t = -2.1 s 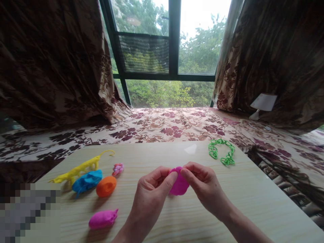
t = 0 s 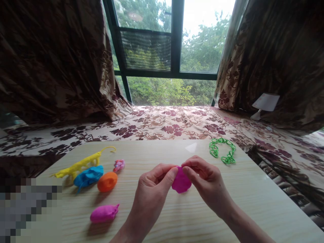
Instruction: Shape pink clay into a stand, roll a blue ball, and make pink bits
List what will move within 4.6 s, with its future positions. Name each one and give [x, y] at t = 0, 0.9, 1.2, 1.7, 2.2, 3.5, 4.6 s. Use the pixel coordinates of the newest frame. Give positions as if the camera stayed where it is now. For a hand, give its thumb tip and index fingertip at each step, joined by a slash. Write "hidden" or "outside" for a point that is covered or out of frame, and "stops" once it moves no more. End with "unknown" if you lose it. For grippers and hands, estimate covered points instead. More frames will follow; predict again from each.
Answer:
pink clay stand: [181, 180] [179, 181] [181, 180] [180, 174] [183, 180] [177, 173] [179, 172]
left hand: [178, 170]/[181, 164] [177, 171]/[180, 165] [177, 170]/[179, 162] [173, 168]/[177, 162] [178, 171]/[181, 167] [168, 168]/[174, 165] [178, 172]/[184, 176]
right hand: [186, 170]/[183, 171] [184, 171]/[181, 170] [187, 168]/[183, 172] [187, 167]/[181, 164] [187, 168]/[183, 173] [185, 170]/[180, 167] [181, 174]/[178, 175]

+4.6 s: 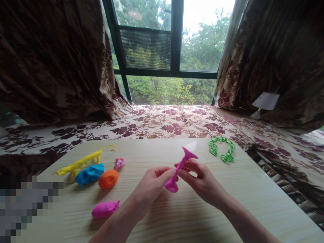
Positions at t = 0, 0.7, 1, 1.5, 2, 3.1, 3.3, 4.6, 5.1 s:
pink clay stand: [179, 169] [179, 165] [181, 165] [181, 168] [176, 176] [178, 181] [176, 182] [172, 187] [177, 183]
left hand: [177, 169]/[183, 173] [177, 168]/[185, 167] [178, 171]/[184, 171] [178, 169]/[188, 171] [175, 169]/[180, 163] [186, 177]/[192, 167] [185, 177]/[191, 167] [176, 168]/[184, 170] [180, 174]/[187, 170]
right hand: [180, 171]/[177, 172] [181, 170]/[174, 170] [181, 170]/[178, 174] [182, 171]/[180, 177] [179, 174]/[174, 182] [186, 166]/[177, 162] [183, 168]/[175, 162] [187, 174]/[170, 165] [193, 170]/[174, 161]

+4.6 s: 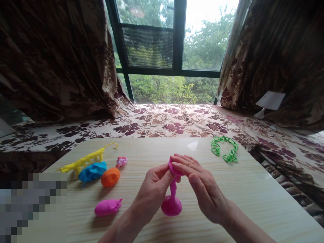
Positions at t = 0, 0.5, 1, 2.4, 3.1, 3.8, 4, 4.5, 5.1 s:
pink clay stand: [173, 187] [179, 183] [177, 174] [173, 160] [177, 176] [173, 184] [172, 185] [166, 189] [171, 189]
left hand: [178, 168]/[185, 170] [182, 174]/[189, 170] [168, 160]/[173, 154] [170, 161]/[180, 164] [180, 174]/[186, 171] [181, 173]/[187, 169] [179, 173]/[185, 169] [175, 171]/[183, 178] [176, 172]/[187, 176]
right hand: [189, 174]/[172, 164] [195, 170]/[176, 161] [200, 157]/[193, 142] [189, 167]/[183, 158] [191, 163]/[184, 152] [184, 176]/[172, 163] [182, 180]/[171, 163] [180, 184]/[167, 166] [192, 173]/[177, 160]

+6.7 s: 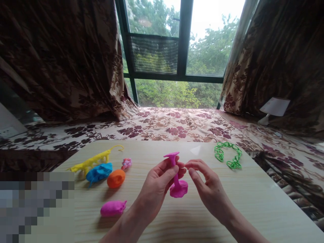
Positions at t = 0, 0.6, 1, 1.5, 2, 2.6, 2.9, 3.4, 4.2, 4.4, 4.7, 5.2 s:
pink clay stand: [176, 176] [177, 179] [180, 181] [181, 181] [181, 181] [182, 180] [182, 182] [186, 175] [189, 177] stops
left hand: [177, 166]/[180, 158] [177, 165]/[182, 160] [185, 172]/[185, 163] [185, 173]/[188, 165] [183, 172]/[186, 168] [182, 170]/[186, 164] [183, 170]/[187, 165] [189, 178]/[191, 174] [193, 183]/[191, 181] [195, 182]/[193, 183] [191, 180]/[194, 176] [191, 179]/[197, 175]
right hand: [192, 170]/[186, 169] [192, 170]/[185, 171] [183, 181]/[184, 179] [185, 181]/[183, 182] [184, 180]/[183, 182] [185, 180]/[183, 182] [186, 178]/[183, 184] [188, 174]/[182, 171] [192, 169]/[185, 164] [194, 168]/[187, 163] [195, 167]/[186, 163] [193, 169]/[186, 169]

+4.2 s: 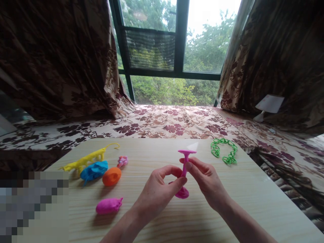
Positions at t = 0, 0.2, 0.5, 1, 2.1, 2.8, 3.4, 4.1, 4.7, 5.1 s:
pink clay stand: [184, 173] [186, 174] [184, 172] [184, 173] [185, 174] [183, 175] [183, 177] [174, 169] stops
left hand: [188, 178]/[186, 177] [189, 177]/[188, 178] [186, 175]/[189, 172] [186, 174]/[192, 171] [189, 180]/[192, 174] [186, 177]/[191, 172] [185, 176]/[189, 168] [173, 164]/[179, 160] [171, 163]/[175, 159] [175, 166]/[177, 165]
right hand: [187, 165]/[180, 160] [189, 164]/[182, 159] [190, 163]/[181, 159] [188, 165]/[181, 166] [187, 166]/[182, 164] [188, 166]/[181, 160] [187, 166]/[181, 162] [188, 163]/[178, 159] [180, 172]/[175, 166] [181, 175]/[178, 171]

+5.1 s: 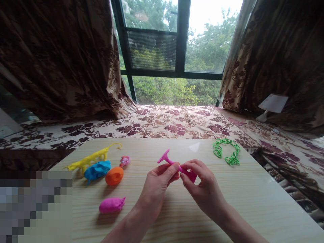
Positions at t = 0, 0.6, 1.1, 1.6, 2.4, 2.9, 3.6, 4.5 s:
pink clay stand: [177, 167] [173, 167] [187, 166] [187, 174] [183, 176] [191, 196] [201, 193] [188, 184]
left hand: [178, 166]/[179, 165] [166, 160]/[172, 160] [168, 158]/[175, 171] [184, 169]/[187, 167] [175, 164]/[182, 169] [180, 169]/[184, 162] [183, 173]/[189, 165] [186, 170]/[195, 165]
right hand: [184, 175]/[180, 171] [190, 172]/[184, 156] [195, 161]/[192, 161] [192, 164]/[190, 170] [193, 172]/[185, 160] [194, 168]/[187, 160] [190, 169]/[183, 169] [193, 169]/[189, 162]

